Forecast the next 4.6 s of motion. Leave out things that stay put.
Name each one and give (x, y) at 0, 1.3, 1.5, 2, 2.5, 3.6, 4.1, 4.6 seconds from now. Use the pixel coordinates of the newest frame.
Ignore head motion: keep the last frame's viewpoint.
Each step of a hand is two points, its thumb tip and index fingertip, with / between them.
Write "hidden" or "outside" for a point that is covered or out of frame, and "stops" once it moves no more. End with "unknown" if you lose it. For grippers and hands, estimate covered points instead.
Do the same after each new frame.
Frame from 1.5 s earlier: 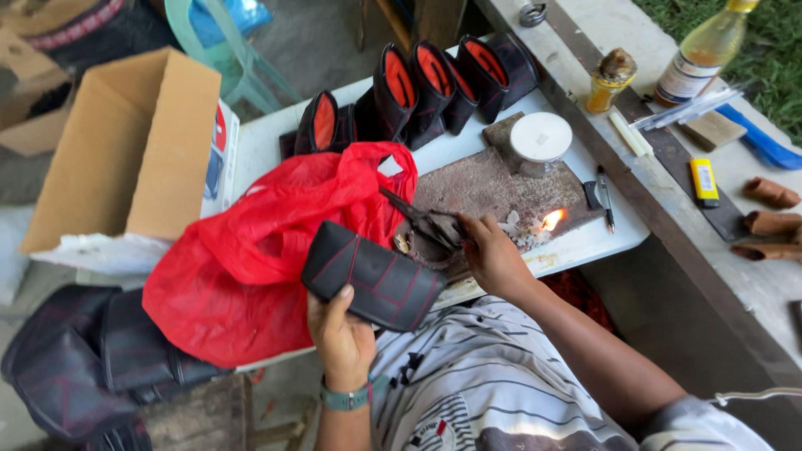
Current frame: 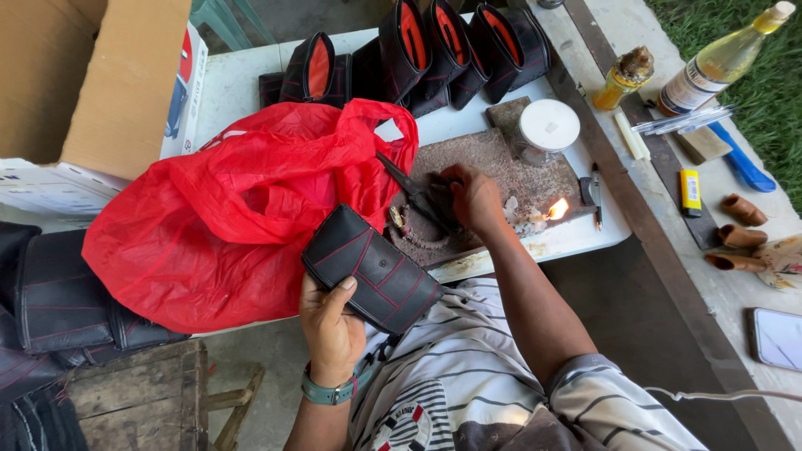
black leather pouch with red stitching: (371, 271) (400, 263) (432, 291) (466, 320) (476, 297) (461, 286) (473, 300) (484, 293)
left hand: (350, 281)/(335, 253) (382, 270)/(373, 243) (418, 298)/(421, 282) (444, 309)/(455, 268) (433, 280)/(435, 253) (390, 240)/(420, 234) (437, 282)/(450, 240) (457, 278)/(458, 248)
right hand: (449, 181)/(439, 167) (424, 247)/(427, 194) (442, 315)/(439, 244) (484, 345)/(458, 279) (516, 324)/(504, 258) (521, 274)/(480, 280) (505, 305)/(492, 269) (512, 302)/(514, 272)

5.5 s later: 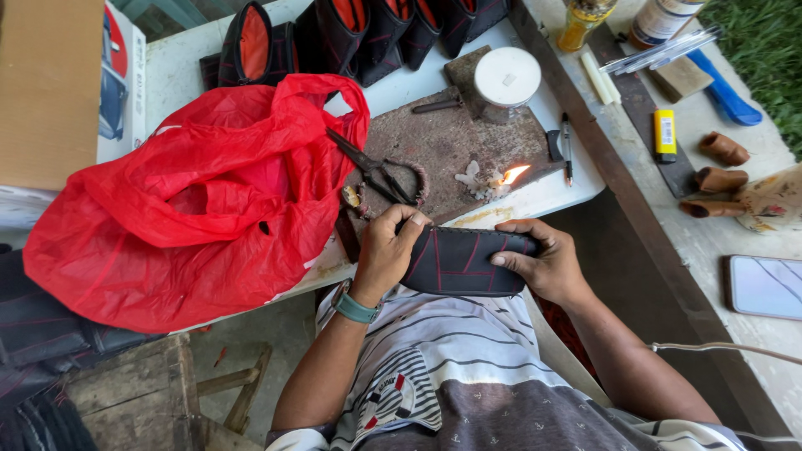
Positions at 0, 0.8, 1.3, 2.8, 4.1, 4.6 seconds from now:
black leather pouch with red stitching: (464, 262) (462, 256) (461, 263) (436, 303) (461, 273) (468, 269)
left hand: (423, 216)/(425, 218) (420, 230)/(429, 220) (430, 253)/(423, 231) (437, 284)/(422, 241) (424, 275)/(420, 237) (437, 264)/(423, 247)
right hand: (495, 257)/(499, 230) (492, 259)/(498, 234) (517, 271)/(508, 219) (455, 358)/(452, 260) (512, 253)/(511, 227) (512, 256)/(515, 227)

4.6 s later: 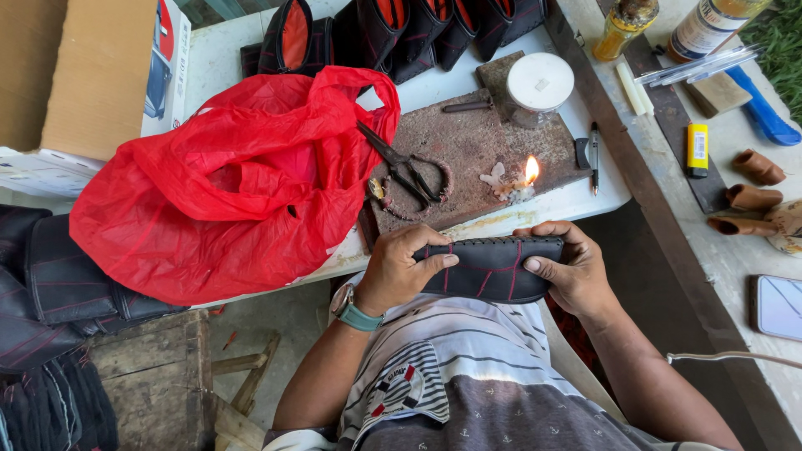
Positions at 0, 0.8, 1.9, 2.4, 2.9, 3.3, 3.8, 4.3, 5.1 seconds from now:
black leather pouch with red stitching: (486, 269) (480, 270) (447, 275) (430, 258) (428, 278) (431, 314) (416, 255) (401, 194) (382, 183)
black and clear pen: (594, 157) (594, 157) (594, 157) (594, 157) (594, 157) (594, 157) (594, 157) (583, 128) (615, 110)
left hand: (456, 261)/(443, 243) (441, 244)/(443, 234) (415, 271)/(405, 262) (389, 234)/(406, 267) (380, 249)/(407, 231) (410, 328)/(427, 279) (377, 315)/(385, 294) (400, 169)/(377, 148) (344, 179)/(354, 182)
right hand: (531, 260)/(536, 232) (525, 259)/(534, 231) (491, 259)/(489, 241) (489, 277)/(488, 239) (469, 275)/(471, 250) (572, 190)/(578, 180) (603, 152)/(608, 137) (594, 161)/(596, 154) (595, 128)/(600, 121)

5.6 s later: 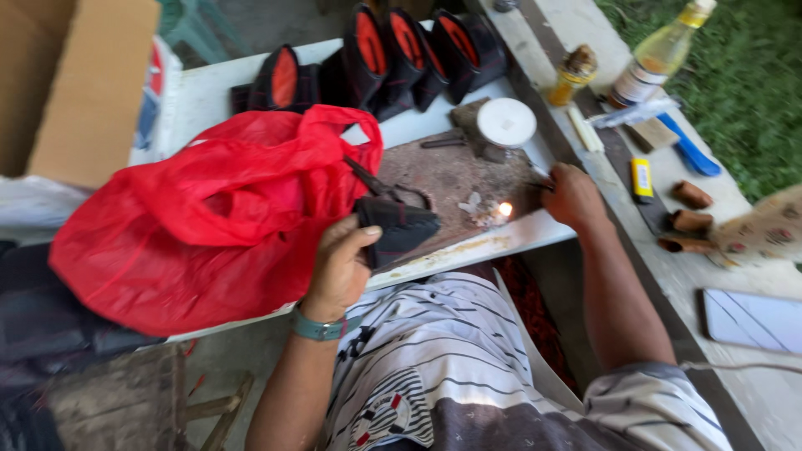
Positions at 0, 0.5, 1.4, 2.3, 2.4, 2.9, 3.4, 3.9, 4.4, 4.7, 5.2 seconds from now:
black leather pouch with red stitching: (395, 228) (401, 211) (396, 211) (400, 206) (401, 205) (382, 206) (380, 208) (385, 206) (380, 205) (383, 203) (391, 202)
black and clear pen: (540, 174) (497, 270) (364, 202) (468, 245) (468, 247) (426, 231) (438, 248) (445, 256) (450, 244) (469, 231) (456, 250)
left hand: (369, 231)/(386, 217) (384, 221)/(383, 240) (394, 221)/(402, 210) (388, 218)/(385, 209) (392, 214)/(387, 210) (401, 212)/(402, 199) (405, 218)/(399, 216) (406, 220)/(405, 212) (405, 219)/(404, 209) (408, 217)/(407, 208) (398, 212)/(393, 207)
right hand: (540, 183)/(545, 172) (492, 252)/(483, 245) (402, 206)/(393, 197) (476, 224)/(443, 232) (469, 230)/(448, 228) (416, 215)/(423, 203) (415, 224)/(423, 215) (415, 222)/(420, 216) (410, 223)/(416, 214) (418, 217)/(426, 208) (429, 239)/(437, 227)

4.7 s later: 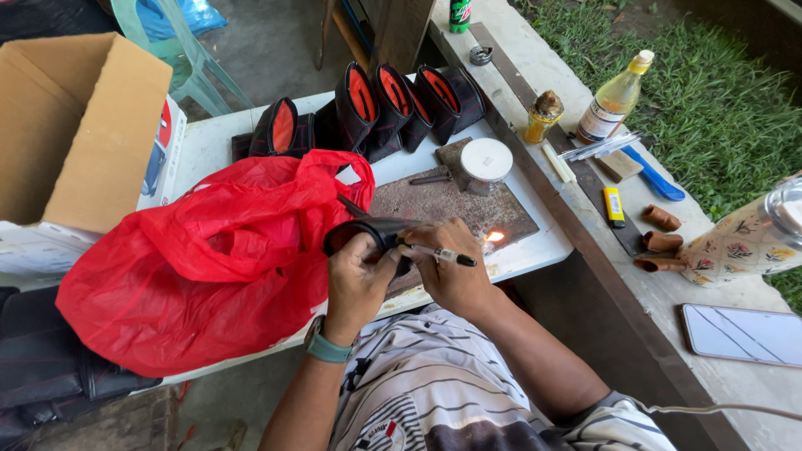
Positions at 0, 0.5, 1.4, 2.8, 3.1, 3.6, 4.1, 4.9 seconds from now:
black leather pouch with red stitching: (373, 238) (358, 242) (385, 231) (380, 231) (392, 226) (403, 226) (397, 239) (346, 68)
black and clear pen: (441, 253) (454, 264) (444, 275) (458, 246) (446, 260) (445, 236) (422, 251) (527, 174)
left hand: (397, 251)/(396, 242) (387, 246)/(383, 241) (391, 239)/(384, 238) (405, 245)/(398, 247) (406, 248)/(400, 249) (411, 253)/(401, 255) (415, 272)/(406, 266) (344, 122)/(347, 121)
right hand: (406, 249)/(412, 241) (418, 270)/(424, 258) (418, 270)/(418, 258) (419, 249)/(425, 237) (414, 253)/(418, 243) (416, 251)/(415, 230) (417, 270)/(425, 256) (523, 196)/(529, 192)

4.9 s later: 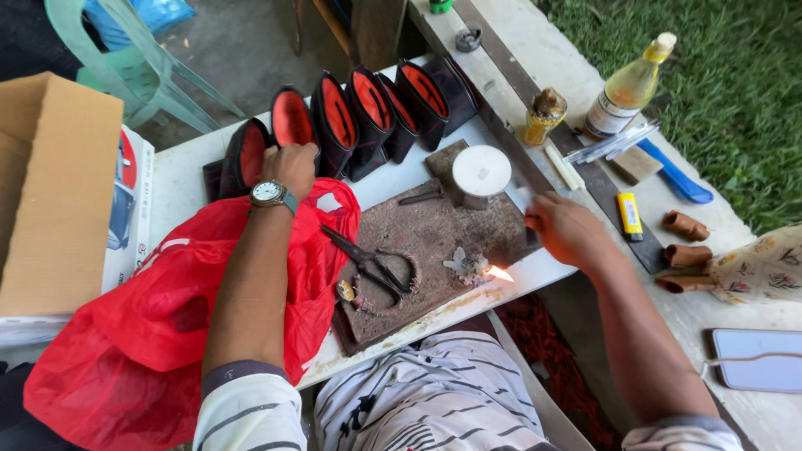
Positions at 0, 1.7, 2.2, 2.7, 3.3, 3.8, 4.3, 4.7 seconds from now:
black leather pouch with red stitching: (292, 123) (202, 236) stops
black and clear pen: (526, 200) (489, 232) stops
black leather pouch with red stitching: hidden (216, 324) (247, 315) (213, 275) (264, 223) (277, 227) (323, 161) (340, 276)
black leather pouch with red stitching: hidden hidden hidden hidden hidden hidden (272, 234) (261, 266)
red fabric bag: (182, 313) (209, 319) (214, 324) (187, 388) stops
left hand: (314, 151)/(316, 149) (274, 343)/(256, 345) (247, 311)/(231, 310) (179, 253)/(168, 257) (167, 197)/(177, 184) (239, 230)/(217, 211) (277, 285)/(245, 234) (245, 293)/(231, 239)

